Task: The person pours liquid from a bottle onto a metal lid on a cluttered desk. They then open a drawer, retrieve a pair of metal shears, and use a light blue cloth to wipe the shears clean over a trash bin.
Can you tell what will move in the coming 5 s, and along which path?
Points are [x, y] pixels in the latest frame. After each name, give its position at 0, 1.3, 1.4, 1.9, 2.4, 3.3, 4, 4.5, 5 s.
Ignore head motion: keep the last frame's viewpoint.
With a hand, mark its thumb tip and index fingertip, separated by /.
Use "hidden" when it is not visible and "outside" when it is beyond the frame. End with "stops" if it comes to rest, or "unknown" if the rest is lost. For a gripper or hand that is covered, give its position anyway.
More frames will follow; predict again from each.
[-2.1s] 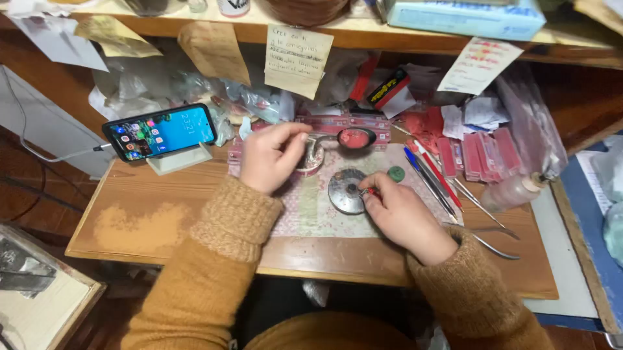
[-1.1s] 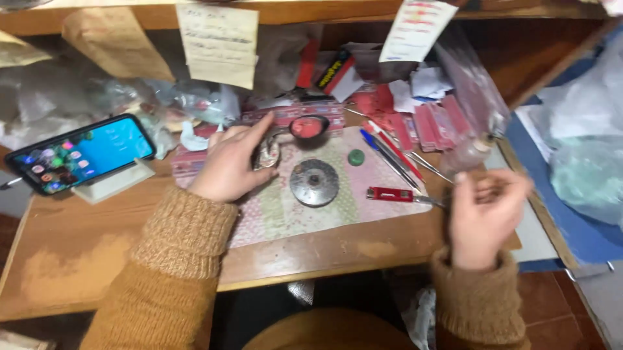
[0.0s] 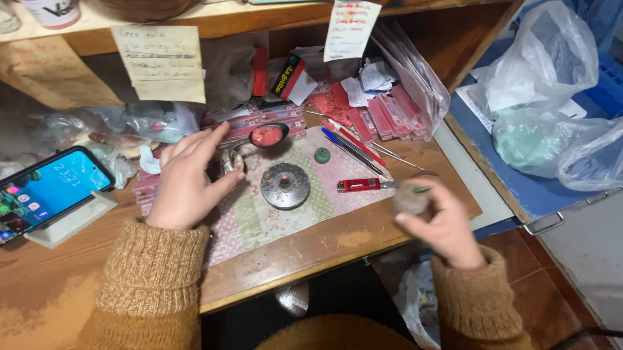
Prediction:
small translucent plastic bottle: [412, 199] [380, 215] [380, 215] [380, 215] [375, 196] [331, 193] [334, 193] [331, 195] [329, 196]
left hand: [240, 179]/[224, 126] [228, 163]/[222, 132] [227, 162]/[221, 133] [223, 157]/[218, 130] [224, 156]/[218, 131] [213, 160]/[206, 132] [240, 186]/[210, 119] stops
right hand: [405, 212]/[417, 181] [426, 101]/[442, 104] [430, 99]/[444, 108] [441, 111]/[457, 108] [366, 217]/[380, 187] [328, 208]/[329, 182] stops

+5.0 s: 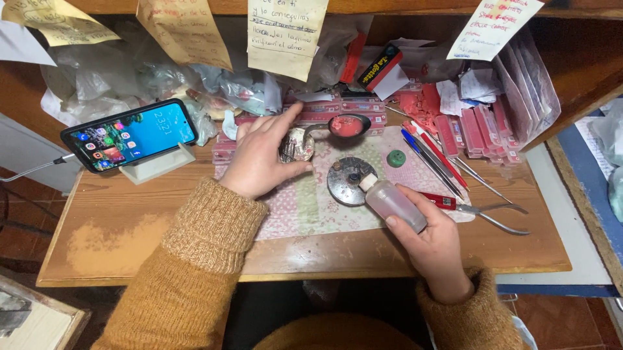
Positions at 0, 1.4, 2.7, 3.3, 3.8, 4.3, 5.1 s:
left hand: [309, 171]/[296, 103] [308, 166]/[292, 93] [304, 169]/[296, 96] [304, 168]/[299, 96] [305, 167]/[297, 96] [286, 135]/[291, 92] [280, 118]/[282, 86]

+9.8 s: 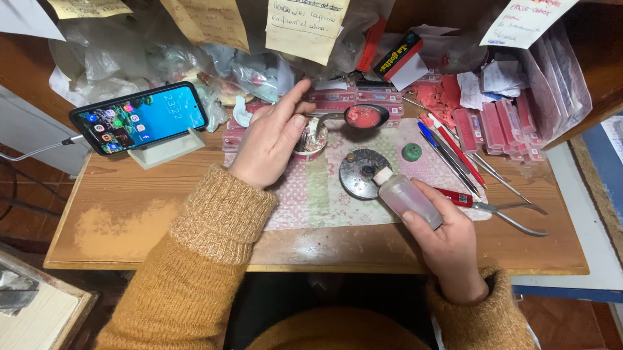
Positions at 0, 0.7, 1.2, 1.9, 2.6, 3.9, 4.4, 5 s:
left hand: [302, 119]/[303, 81] [305, 118]/[306, 79] [304, 118]/[306, 78] [305, 119]/[308, 79] [306, 118]/[309, 80] [318, 143]/[324, 117] [319, 140]/[325, 118] [319, 141]/[325, 112]

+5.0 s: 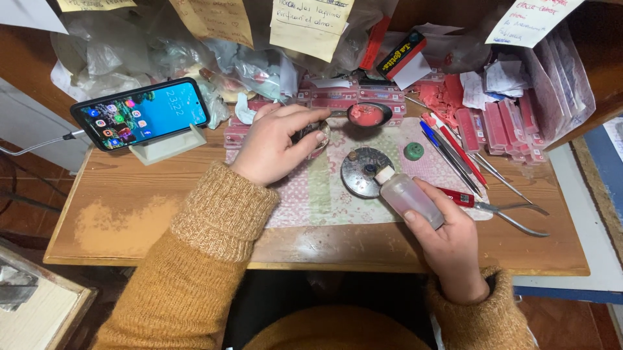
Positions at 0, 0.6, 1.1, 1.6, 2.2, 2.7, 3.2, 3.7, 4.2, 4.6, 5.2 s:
left hand: [319, 139]/[325, 110] [320, 139]/[327, 104] [318, 139]/[324, 96] [321, 140]/[326, 100] [320, 139]/[327, 107] [322, 142]/[327, 109] [323, 144]/[329, 107] [323, 147]/[330, 104] [328, 148]/[330, 100] stops

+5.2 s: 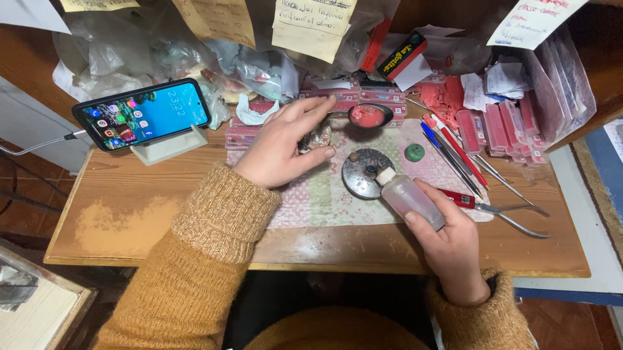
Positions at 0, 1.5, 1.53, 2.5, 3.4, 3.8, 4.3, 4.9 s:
left hand: [331, 153]/[334, 102] [332, 155]/[331, 93] [333, 155]/[329, 89] [333, 161]/[334, 95] stops

